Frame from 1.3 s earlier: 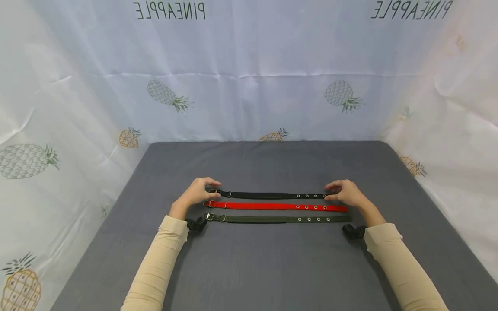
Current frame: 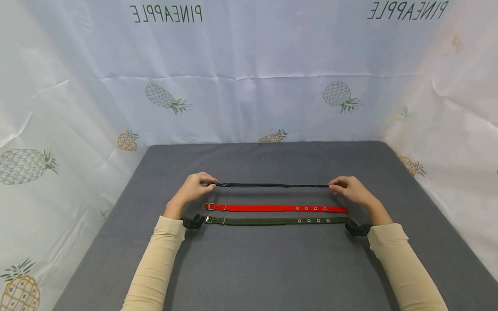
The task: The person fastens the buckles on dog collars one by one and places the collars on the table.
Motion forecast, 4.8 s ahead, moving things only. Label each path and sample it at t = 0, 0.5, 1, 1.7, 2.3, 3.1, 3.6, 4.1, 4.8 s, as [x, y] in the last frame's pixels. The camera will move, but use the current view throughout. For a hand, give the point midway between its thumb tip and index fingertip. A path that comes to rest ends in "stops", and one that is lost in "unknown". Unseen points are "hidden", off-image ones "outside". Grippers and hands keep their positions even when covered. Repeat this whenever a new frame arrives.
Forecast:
black dog collar: [272, 186] [273, 176] [274, 171] [272, 179] [271, 189] [270, 203] [272, 207] [276, 206] [276, 204]
left hand: [214, 186] [213, 178] [213, 174] [221, 170] [233, 170] [248, 163] [251, 164] [261, 173] [265, 179]
right hand: [331, 189] [334, 182] [333, 174] [322, 166] [304, 169] [283, 173] [276, 175] [275, 179] [273, 182]

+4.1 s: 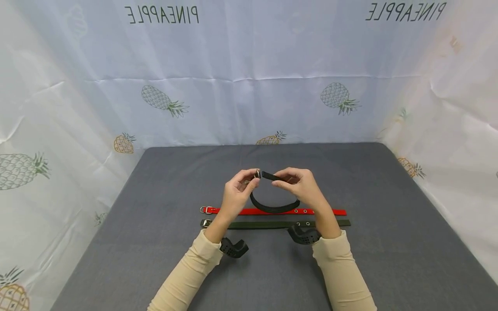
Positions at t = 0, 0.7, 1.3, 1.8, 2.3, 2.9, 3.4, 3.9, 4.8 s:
left hand: [259, 177] [263, 183] [270, 189] [269, 189] [264, 184] [261, 183] stops
right hand: [274, 183] [271, 185] [266, 184] [268, 182] [269, 180] [268, 181] [264, 184] stops

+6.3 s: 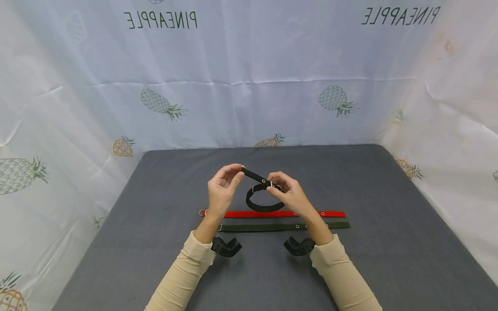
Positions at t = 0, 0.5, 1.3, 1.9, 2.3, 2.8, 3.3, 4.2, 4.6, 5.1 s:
left hand: [241, 172] [251, 177] [262, 189] [262, 193] stops

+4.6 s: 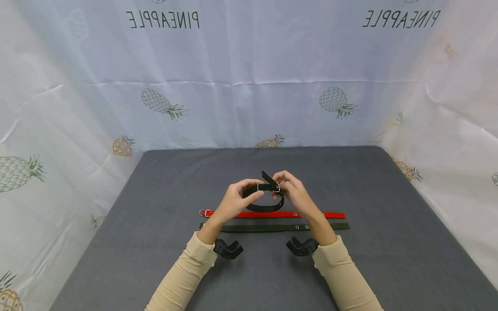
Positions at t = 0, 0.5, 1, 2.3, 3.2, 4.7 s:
black dog collar: [265, 208] [262, 206] [261, 204] [263, 206] [265, 204] [266, 198]
left hand: [264, 191] [266, 192] [264, 193] [264, 190] [267, 190] [254, 183]

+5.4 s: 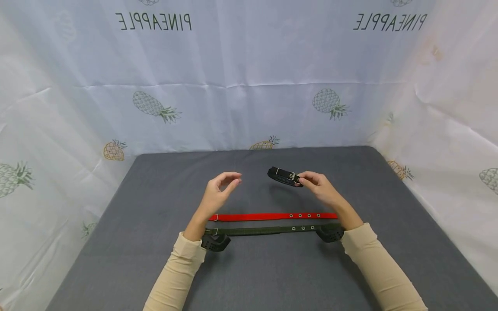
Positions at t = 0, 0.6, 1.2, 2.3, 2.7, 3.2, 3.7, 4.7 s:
black dog collar: [282, 177] [295, 168] [299, 167] stops
left hand: [240, 181] [238, 180] [238, 180] [239, 181] [238, 180] [235, 179] [225, 190] [214, 219]
right hand: [297, 182] [306, 179] [308, 179] [305, 186] [305, 188] [307, 186] [317, 200] [320, 216]

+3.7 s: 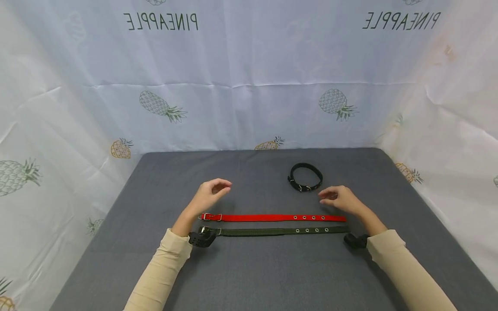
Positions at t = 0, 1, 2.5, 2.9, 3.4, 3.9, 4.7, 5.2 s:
red dog collar: [272, 218] [272, 218] [272, 204] [271, 198] [271, 186] [271, 176] [267, 188] [267, 200]
left hand: [229, 190] [217, 219] [214, 205] [213, 197] [212, 186] [215, 180] [226, 181] [229, 173]
right hand: [322, 202] [325, 218] [326, 206] [329, 200] [329, 191] [328, 174] [308, 177] [298, 177]

